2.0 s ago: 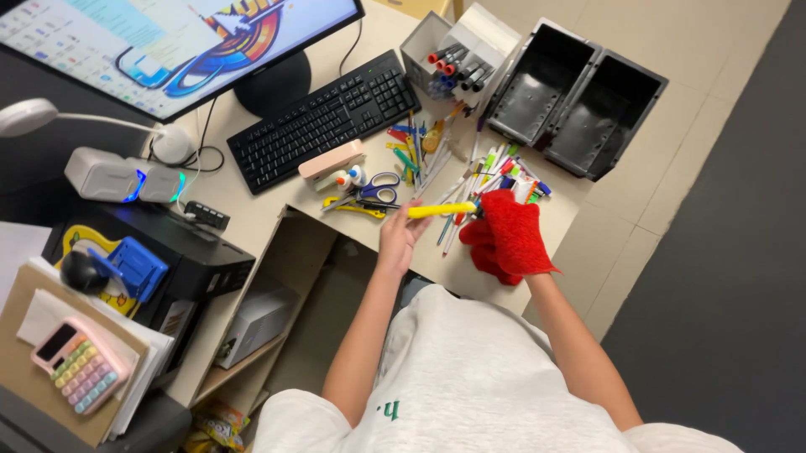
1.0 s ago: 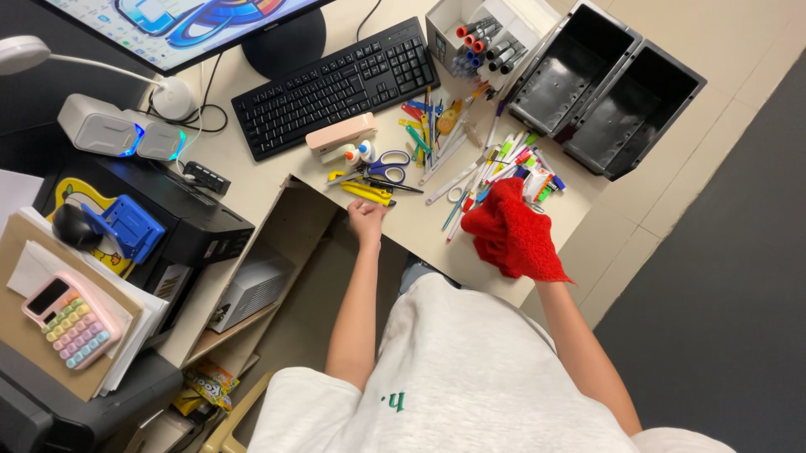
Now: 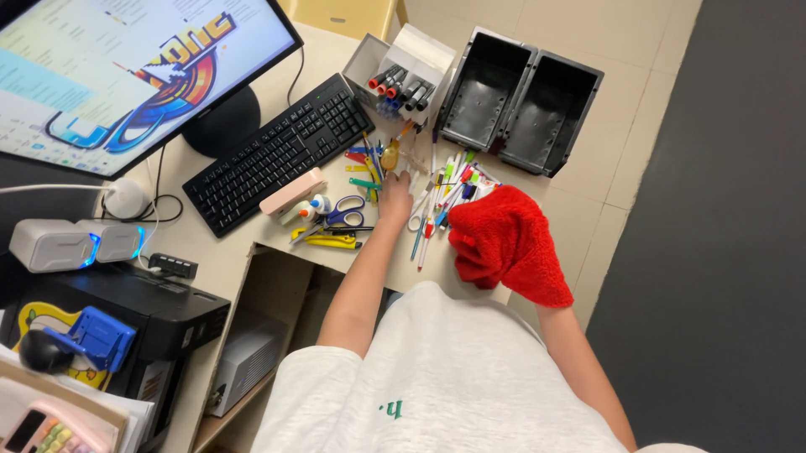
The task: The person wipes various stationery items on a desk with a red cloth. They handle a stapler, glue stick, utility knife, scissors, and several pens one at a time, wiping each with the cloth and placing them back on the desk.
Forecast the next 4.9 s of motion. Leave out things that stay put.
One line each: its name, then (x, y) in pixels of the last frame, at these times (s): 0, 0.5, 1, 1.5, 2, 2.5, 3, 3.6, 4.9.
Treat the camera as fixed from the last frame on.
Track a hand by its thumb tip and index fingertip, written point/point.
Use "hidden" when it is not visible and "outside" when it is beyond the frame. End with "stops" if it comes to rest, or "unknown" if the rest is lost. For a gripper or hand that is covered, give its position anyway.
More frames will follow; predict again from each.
red cloth: (506, 244) (506, 245) (495, 240) (514, 226) (485, 239) (462, 255) (454, 251) (462, 259) (533, 297)
white pen with red tip: (407, 184) (420, 177) (482, 246) (503, 248) (468, 225) (415, 245) (385, 233) (376, 237) (429, 253)
white patterned pen: hidden hidden (416, 208) (416, 208) (416, 208) (416, 208) (416, 208) (416, 208) (424, 193)
left hand: (408, 195)/(407, 180) (425, 195)/(416, 185) (473, 246)/(474, 239) (483, 266)/(486, 263) (465, 236)/(461, 242) (414, 234)/(419, 236) (387, 228)/(389, 228) (381, 234)/(376, 226) (422, 220)/(419, 220)
right hand: (482, 249)/(504, 203) (483, 253)/(494, 216) (465, 239)/(472, 217) (483, 217)/(502, 210) (450, 250)/(462, 220) (426, 260)/(429, 248) (418, 262)/(417, 249) (446, 251)/(467, 229) (539, 272)/(538, 255)

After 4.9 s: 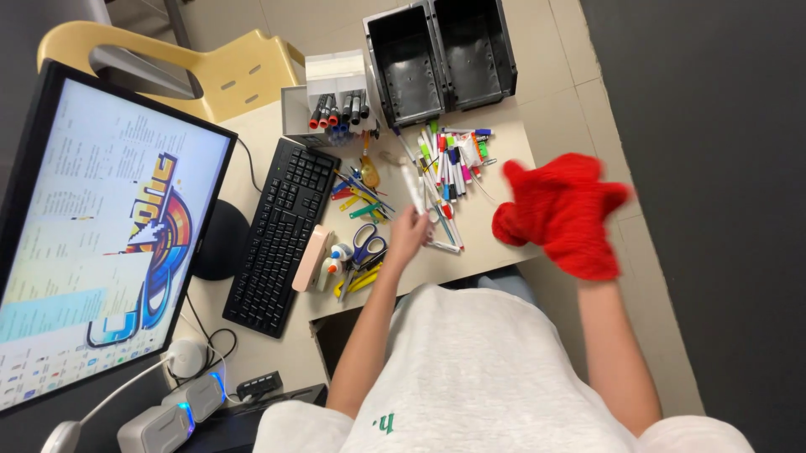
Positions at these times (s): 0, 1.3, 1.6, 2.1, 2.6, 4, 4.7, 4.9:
red cloth: (563, 214) (515, 210) (502, 215) (498, 234) (506, 234) (531, 226) (520, 231) (517, 228)
white patterned pen: (413, 190) (488, 210) (500, 230) (498, 250) (458, 209) (430, 239) (439, 240) (439, 240)
left hand: (427, 214)/(424, 216) (481, 237)/(485, 241) (484, 239)/(483, 249) (471, 202)/(474, 202) (433, 191)/(435, 191) (399, 238)/(396, 232) (420, 213)/(407, 211) (414, 206)/(416, 217)
right hand: (552, 189)/(542, 174) (490, 218)/(494, 205) (472, 233)/(472, 234) (456, 236)/(460, 222) (472, 245)/(476, 220) (562, 188)/(530, 185) (521, 191)/(514, 209) (493, 213)/(489, 221)

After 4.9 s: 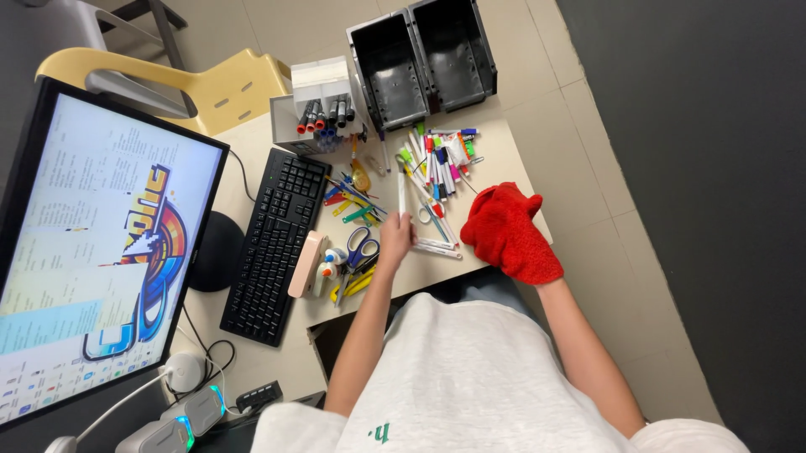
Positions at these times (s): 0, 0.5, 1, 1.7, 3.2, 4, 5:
red cloth: (509, 232) (488, 226) (516, 212) (492, 223) (512, 234) (545, 210) (546, 178)
white pen-shaped tool: (402, 193) (476, 229) (500, 238) (491, 213) (444, 263) (453, 256) (459, 249)
left hand: (408, 212)/(411, 223) (472, 246)/(472, 257) (489, 264)/(483, 273) (481, 243)/(479, 264) (410, 251)/(420, 256) (425, 251)/(435, 254) (437, 250)/(431, 231)
right hand: (485, 218)/(481, 226) (470, 232)/(471, 219) (513, 189)/(513, 196) (480, 200)/(497, 194) (490, 213)/(493, 204) (568, 190)/(548, 172) (572, 141)/(541, 144)

